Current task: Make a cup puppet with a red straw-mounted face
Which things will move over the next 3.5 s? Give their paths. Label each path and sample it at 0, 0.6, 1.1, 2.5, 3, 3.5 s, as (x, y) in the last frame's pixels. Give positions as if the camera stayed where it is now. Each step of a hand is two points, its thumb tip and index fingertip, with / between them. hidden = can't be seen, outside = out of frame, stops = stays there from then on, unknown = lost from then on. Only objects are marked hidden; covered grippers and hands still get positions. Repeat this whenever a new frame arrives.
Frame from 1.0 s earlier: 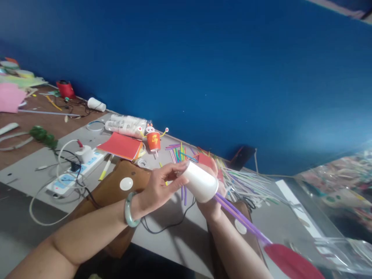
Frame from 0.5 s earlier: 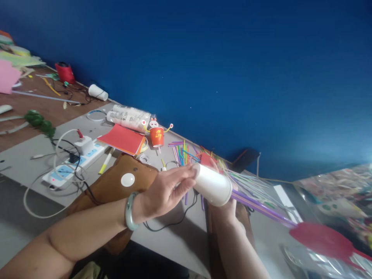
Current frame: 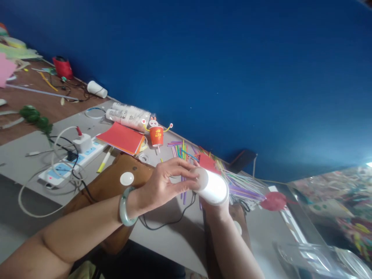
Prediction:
red paper face on purple straws: (266, 208) (251, 193) (249, 191) (239, 185) (251, 189) hidden
left hand: (198, 186)/(200, 178) (203, 199)/(201, 188) (195, 182)/(198, 179) (191, 192)/(192, 191) (190, 182)/(194, 181) (186, 175)/(188, 179)

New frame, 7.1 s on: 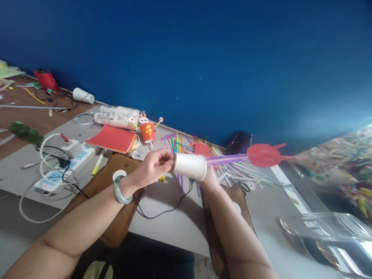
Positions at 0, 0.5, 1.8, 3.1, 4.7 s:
white paper cup: (190, 166) (190, 167) (193, 165) (167, 153) (159, 163)
red paper face on purple straws: (238, 158) (241, 162) (223, 151) (297, 205) (251, 168)
left hand: (174, 161)/(171, 163) (177, 161)/(175, 162) (178, 162)/(175, 166) (165, 139)/(170, 141) (157, 144)/(164, 147)
right hand: (181, 170)/(181, 153) (181, 169)/(182, 156) (185, 166)/(178, 161) (200, 165)/(200, 164) (186, 167)/(190, 162)

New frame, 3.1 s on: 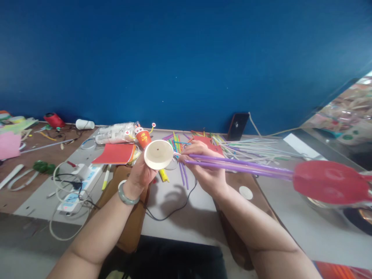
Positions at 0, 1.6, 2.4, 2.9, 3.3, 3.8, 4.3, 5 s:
white paper cup: (159, 155) (154, 165) (166, 178) (176, 182) (184, 181) (184, 182) (179, 174) (173, 163)
red paper face on purple straws: (272, 172) (233, 148) (216, 127) (203, 125) (207, 129) (203, 124) (281, 137) (219, 202)
left hand: (152, 143)/(159, 144) (147, 149)/(156, 150) (165, 161)/(179, 160) (171, 168)/(179, 163) (180, 180)/(182, 163) (179, 179)/(182, 163) unknown
right hand: (180, 158)/(182, 157) (174, 163)/(178, 158) (175, 152)/(179, 157) (177, 154)/(177, 138) (179, 155)/(179, 146) (177, 153)/(178, 152) (193, 148)/(195, 147) (177, 161)/(179, 168)

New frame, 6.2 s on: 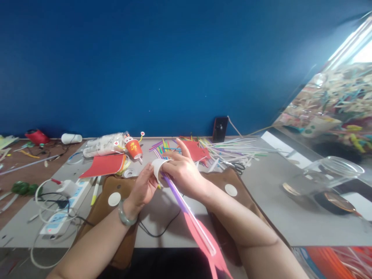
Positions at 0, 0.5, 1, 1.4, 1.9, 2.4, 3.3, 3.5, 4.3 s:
white paper cup: hidden (161, 168) (161, 170) (161, 170) (162, 167) (167, 166) (167, 157) (168, 158) (162, 163)
red paper face on purple straws: (184, 207) (185, 192) (190, 182) (194, 176) hidden hidden (175, 132) (170, 132) (164, 139)
right hand: (165, 167)/(164, 177) (165, 167)/(165, 174) (164, 165)/(166, 175) (157, 169)/(158, 174) unknown

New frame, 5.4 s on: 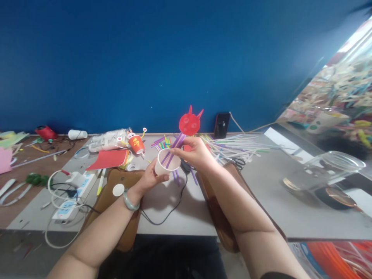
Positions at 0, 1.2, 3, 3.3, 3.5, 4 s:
white paper cup: (167, 163) (174, 171) hidden (165, 172) (174, 169) (174, 173)
red paper face on purple straws: (180, 141) (176, 146) (184, 155) (183, 153) (187, 146) (174, 155)
left hand: (171, 176)/(169, 160) (170, 177)/(176, 172) unknown
right hand: (169, 149)/(169, 148) (170, 157)/(170, 157) (169, 165)/(166, 165) (170, 161)/(168, 162) (172, 158)/(170, 158) (168, 166)/(170, 168)

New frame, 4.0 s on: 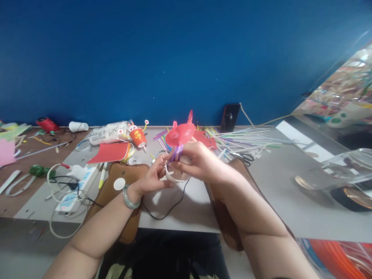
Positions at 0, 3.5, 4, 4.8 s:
white paper cup: (177, 170) (169, 166) (166, 163) (163, 155)
red paper face on purple straws: (178, 151) (206, 157) (188, 149) (159, 129)
left hand: (176, 186)/(178, 156) (169, 177)/(176, 159) (168, 172)/(174, 151) (161, 156)/(161, 146)
right hand: (170, 163)/(172, 165) (166, 171)/(170, 173) (169, 165)/(167, 157) (168, 146)/(168, 140)

